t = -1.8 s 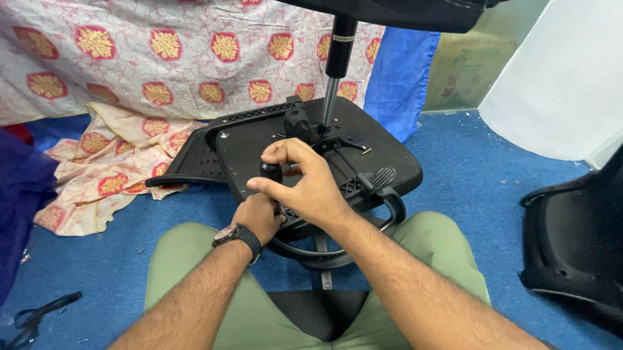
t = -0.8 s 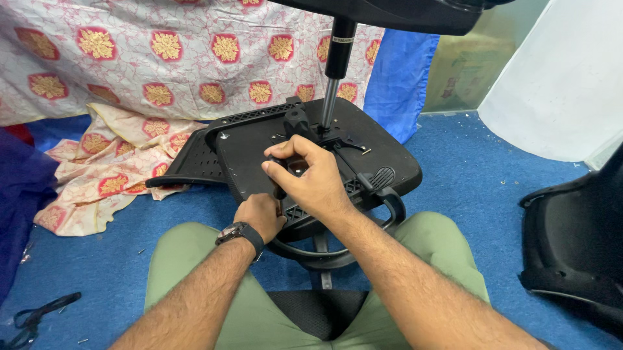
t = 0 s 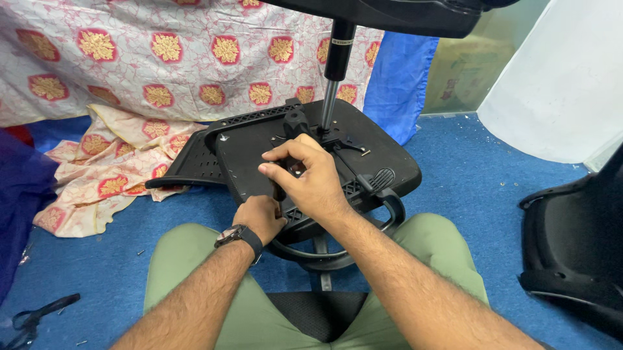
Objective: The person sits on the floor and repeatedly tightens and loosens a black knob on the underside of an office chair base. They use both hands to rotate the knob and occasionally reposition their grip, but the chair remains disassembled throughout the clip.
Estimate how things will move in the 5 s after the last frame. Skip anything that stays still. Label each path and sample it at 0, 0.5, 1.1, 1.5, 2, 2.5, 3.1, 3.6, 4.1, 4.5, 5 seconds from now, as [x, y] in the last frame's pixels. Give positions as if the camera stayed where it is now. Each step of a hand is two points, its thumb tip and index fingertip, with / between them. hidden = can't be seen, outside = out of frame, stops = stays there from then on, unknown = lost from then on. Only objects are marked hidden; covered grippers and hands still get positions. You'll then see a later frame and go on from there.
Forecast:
right hand: [264, 170]/[268, 159] [259, 173]/[268, 160] [265, 170]/[268, 156] [263, 175]/[260, 157] [266, 170]/[268, 158] [266, 175]/[261, 159] [263, 179]/[266, 163] [277, 178]/[262, 167] [269, 175]/[268, 162] [265, 175]/[262, 159] [258, 180]/[269, 163]

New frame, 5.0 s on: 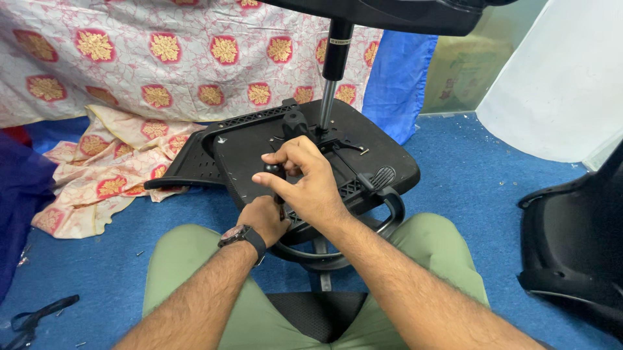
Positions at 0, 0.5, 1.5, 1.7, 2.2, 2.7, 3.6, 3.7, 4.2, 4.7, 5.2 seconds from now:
black-handled screwdriver: [276, 183] [282, 184] [277, 185] [279, 180] [281, 183] [275, 182] [315, 178] stops
left hand: [287, 222]/[279, 211] [286, 221]/[281, 218] [287, 221]/[283, 211] [284, 192]/[289, 174] [302, 190]/[289, 159] [295, 184]/[284, 158] [283, 223]/[282, 225] [284, 223]/[282, 224] [292, 230]/[280, 218] [281, 220]/[273, 213] [283, 222]/[282, 222]
right hand: [258, 180]/[269, 162] [263, 176]/[280, 163] [265, 175]/[266, 155] [278, 170]/[274, 154] [270, 182]/[279, 152] [272, 185]/[275, 152] [311, 178]/[326, 144] [311, 178]/[326, 144] [305, 183]/[317, 149] [306, 187]/[311, 158] [306, 187]/[313, 158]

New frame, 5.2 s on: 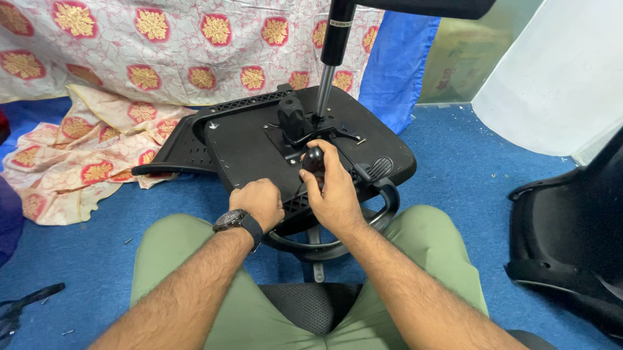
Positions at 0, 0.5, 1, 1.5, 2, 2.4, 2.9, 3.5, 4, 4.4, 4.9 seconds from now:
black-handled screwdriver: [309, 167] [307, 167] [311, 164] [309, 165] [313, 162] [314, 161] [314, 160] [317, 161] [318, 161] [317, 161] [320, 148]
left hand: [277, 209]/[276, 209] [278, 209]/[274, 204] [277, 210]/[275, 210] [285, 211]/[276, 209] [282, 211]/[276, 209] [282, 210]/[281, 209] [285, 209]/[277, 207] [279, 213]/[280, 206] [283, 215]/[278, 209] [286, 212]/[284, 205] [296, 213]/[297, 189]
right hand: [303, 173]/[310, 143] [301, 172]/[308, 142] [304, 171]/[313, 143] [302, 170]/[310, 141] [306, 168]/[317, 139] [306, 165]/[318, 138] [306, 166]/[318, 138] [311, 164]/[325, 138] [312, 164]/[326, 138] [310, 168]/[323, 140] [312, 150]/[331, 126]

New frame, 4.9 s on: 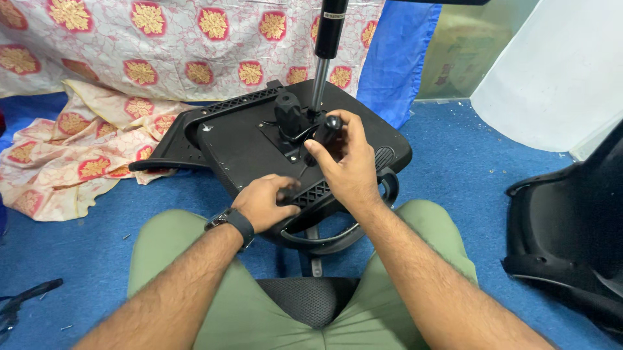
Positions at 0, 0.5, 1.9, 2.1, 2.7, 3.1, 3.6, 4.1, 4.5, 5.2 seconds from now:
black-handled screwdriver: [319, 143] [306, 158] [292, 167] [289, 165] [289, 166] [292, 165] [296, 167] [287, 162] stops
left hand: [295, 208]/[295, 185] [300, 195]/[300, 190] [300, 199]/[286, 196] [302, 200]/[288, 194] [298, 199]/[287, 192] [297, 197]/[298, 184] [303, 202]/[285, 198] [278, 169]/[283, 132] [280, 170]/[288, 151] [303, 173]/[286, 148]
right hand: [311, 145]/[329, 120] [296, 161]/[319, 125] [277, 163]/[280, 132] [273, 162]/[296, 138] [274, 167]/[271, 136] [277, 162]/[285, 131] [278, 168]/[279, 142] [289, 160]/[288, 130] [281, 168]/[282, 140] [272, 176]/[277, 143]

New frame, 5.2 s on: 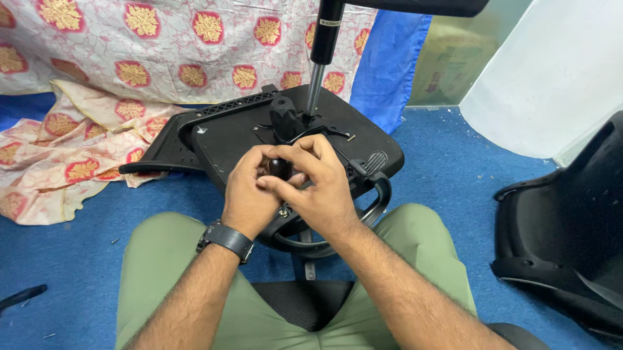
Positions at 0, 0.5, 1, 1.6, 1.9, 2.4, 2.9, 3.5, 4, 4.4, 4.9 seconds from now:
left hand: [298, 179]/[281, 154] [293, 179]/[280, 157] [293, 182]/[283, 154] [294, 192]/[283, 168] [288, 183]/[286, 154] [289, 182]/[289, 152] [292, 186]/[299, 168] [293, 187]/[290, 159] [296, 186]/[290, 160] [292, 187]/[285, 165] [291, 189]/[280, 172]
right hand: [267, 183]/[272, 150] [271, 177]/[280, 148] [273, 176]/[284, 152] [263, 181]/[274, 157] [289, 163]/[293, 146] [293, 157]/[292, 135] [282, 163]/[291, 141] [285, 167]/[290, 144] [280, 173]/[287, 150] [282, 175]/[282, 147] [275, 180]/[277, 148]

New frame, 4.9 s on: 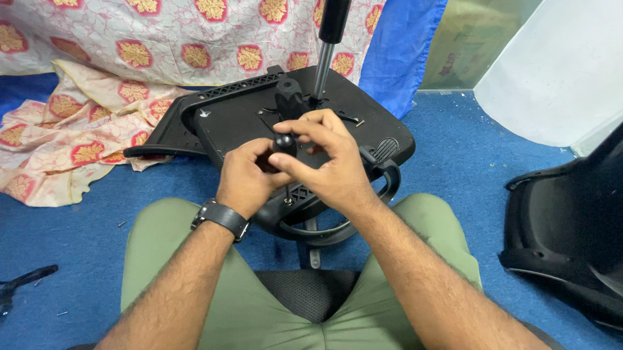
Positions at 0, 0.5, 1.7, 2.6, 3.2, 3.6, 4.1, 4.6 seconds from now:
black-handled screwdriver: [285, 158] [283, 149] [264, 162] [277, 164] [291, 144] [255, 134] [256, 143] [256, 154]
left hand: [295, 173]/[284, 156] [295, 166]/[283, 151] [296, 159]/[282, 151] [292, 164]/[275, 112] [296, 152]/[288, 127] [269, 126]/[255, 113] [266, 133]/[256, 123] [265, 141]/[256, 134]
right hand: [279, 163]/[281, 129] [299, 144]/[287, 120] [292, 206]/[292, 198] [291, 206]/[294, 197] [292, 207]/[294, 198] [291, 206]/[293, 201] stops

